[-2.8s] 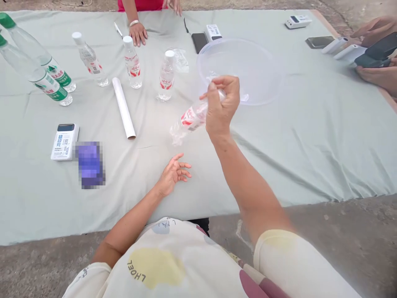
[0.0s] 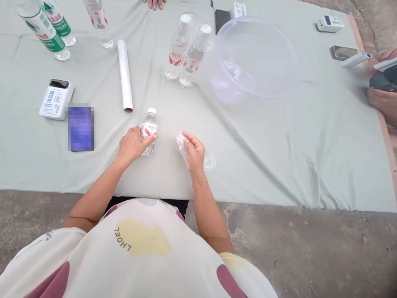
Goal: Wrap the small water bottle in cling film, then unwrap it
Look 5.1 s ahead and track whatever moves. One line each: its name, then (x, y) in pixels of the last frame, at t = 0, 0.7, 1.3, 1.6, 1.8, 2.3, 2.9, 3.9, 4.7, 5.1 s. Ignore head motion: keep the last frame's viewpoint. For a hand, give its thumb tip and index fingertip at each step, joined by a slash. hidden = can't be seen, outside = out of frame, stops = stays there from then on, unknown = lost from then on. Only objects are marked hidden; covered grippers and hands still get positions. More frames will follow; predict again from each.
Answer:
piece of clear cling film: (187, 149) (174, 151) (179, 154) (182, 162) (187, 160) (192, 165) (190, 158) (191, 147) (190, 146) (190, 143)
left hand: (154, 136)/(143, 134) (175, 151)/(172, 155) (169, 148)/(164, 155) (181, 155)/(173, 156) (177, 164)/(168, 159) (165, 157)/(164, 158) (167, 164)/(170, 158) (175, 149)/(157, 154) (149, 143)/(146, 131) (150, 137)/(142, 129)
right hand: (185, 140)/(182, 134) (190, 149)/(184, 142) (199, 157)/(195, 159) (196, 155)/(191, 156) (209, 154)/(205, 155) (244, 162)/(245, 157) (167, 166)/(168, 144) (208, 161)/(216, 145) (156, 164)/(157, 132) (154, 163)/(156, 130)

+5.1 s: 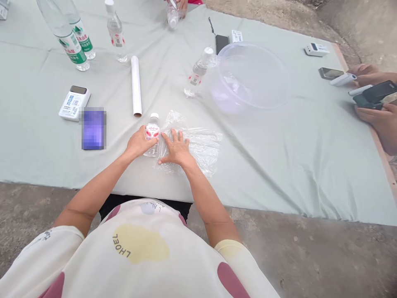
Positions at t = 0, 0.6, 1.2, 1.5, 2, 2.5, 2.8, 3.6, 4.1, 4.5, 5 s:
small water bottle with red label: (152, 135) (164, 137) (165, 141) (165, 142) (168, 139) (170, 144) (170, 143) (172, 144) (181, 150) (193, 156) (210, 164)
piece of clear cling film: (194, 147) (194, 149) (194, 142) (193, 143) (191, 148) (187, 155) (183, 157) (185, 159) (190, 160) (196, 160) (210, 163)
left hand: (157, 139)/(150, 132) (165, 138)/(167, 130) (167, 142)/(167, 134) (168, 139)/(167, 138) (172, 141)/(168, 136) (166, 146)/(160, 137) (146, 152)/(145, 149) (159, 162)/(161, 163) (176, 176)/(179, 176) (197, 195)/(199, 186) (209, 193)/(211, 193)
right hand: (159, 164)/(162, 134) (158, 161)/(166, 132) (169, 155)/(173, 128) (171, 155)/(178, 129) (157, 172)/(158, 164) (180, 154)/(176, 148) (191, 131)/(183, 124) (190, 129)/(183, 127) (188, 129)/(186, 128) (201, 138)/(201, 132) (213, 157)/(212, 149)

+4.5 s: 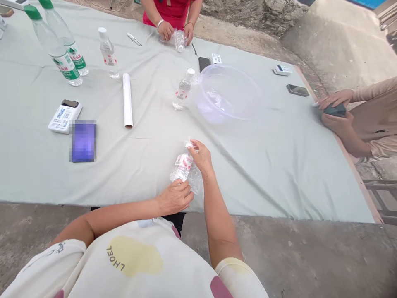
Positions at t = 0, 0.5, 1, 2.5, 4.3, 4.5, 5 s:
small water bottle with red label: (183, 165) (199, 171) (208, 173) (153, 83) stops
piece of clear cling film: (186, 168) (200, 171) (209, 171) (152, 82) stops
piece of clear cling film: (215, 98) (215, 98) (215, 98) (215, 98) hidden (215, 93) (177, 160)
left hand: (189, 203)/(190, 195) (199, 201)/(202, 200) (204, 198)/(202, 175) (162, 146)/(168, 149) (164, 148)/(169, 149) (164, 148)/(169, 149) (171, 157)/(171, 159)
right hand: (190, 147)/(190, 141) (202, 164)/(201, 158) (207, 170)/(215, 163) (154, 59)/(157, 60) unknown

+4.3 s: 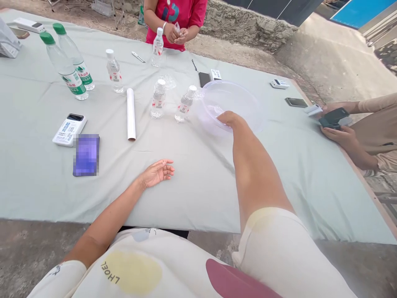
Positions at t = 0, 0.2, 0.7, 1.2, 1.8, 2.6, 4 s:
piece of clear cling film: hidden (217, 108) (181, 175) (163, 174) (170, 173) (164, 177) hidden
left hand: (167, 162)/(172, 163) (167, 162)/(172, 163) (175, 172)/(174, 173) (131, 167)/(128, 167) (158, 177)/(160, 171) (148, 183)/(155, 169) (184, 204)/(193, 196)

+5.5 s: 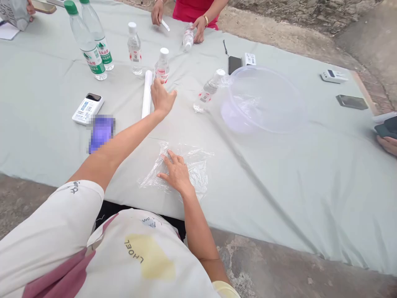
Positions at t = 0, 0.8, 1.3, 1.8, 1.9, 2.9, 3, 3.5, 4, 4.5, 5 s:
small water bottle with red label: (161, 70) (171, 140) (158, 165) (156, 163) (153, 163) (151, 162) (153, 161) (148, 158) (147, 161) (152, 162) (171, 168)
piece of clear cling film: (180, 169) (180, 169) (176, 176) (173, 175) (172, 175) (174, 168) (174, 167) (173, 166) (170, 169) (170, 172) (180, 176)
left hand: (177, 94)/(170, 80) (173, 132)/(172, 137) (161, 168)/(154, 165) (163, 168)/(154, 163) (161, 167)/(153, 163) (158, 164)/(148, 161) (158, 164)/(147, 161) (147, 152)/(136, 155) (131, 174)/(131, 179) (139, 183)/(141, 185) (169, 202)/(172, 200)
right hand: (159, 174)/(161, 156) (157, 170)/(163, 152) (158, 173)/(161, 155) (168, 157)/(164, 145) (169, 157)/(164, 142) unknown

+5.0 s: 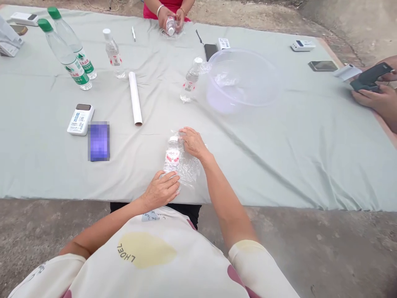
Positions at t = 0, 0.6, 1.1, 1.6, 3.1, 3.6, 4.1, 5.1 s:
small water bottle with red label: (172, 159) (192, 160) (197, 162) (184, 152) (157, 60) (160, 75) (161, 79) (161, 79)
piece of clear cling film: (182, 166) (192, 159) (198, 159) (186, 149) (158, 60) (161, 75) stops
piece of clear cling film: (225, 79) (225, 79) (225, 79) (225, 79) (225, 79) (225, 79) (222, 80) (173, 149)
left hand: (176, 190)/(179, 188) (196, 199)/(198, 199) (198, 183)/(193, 168) (187, 174)/(178, 153) (164, 77)/(151, 61) (165, 91)/(153, 74) (170, 163)/(176, 162) (170, 161)/(171, 164)
right hand: (188, 141)/(178, 140) (190, 157)/(194, 146) (203, 161)/(204, 155) (193, 153)/(193, 146) (207, 172)/(209, 164) (239, 107)/(235, 100) (215, 79)/(217, 80) (172, 166)/(164, 162)

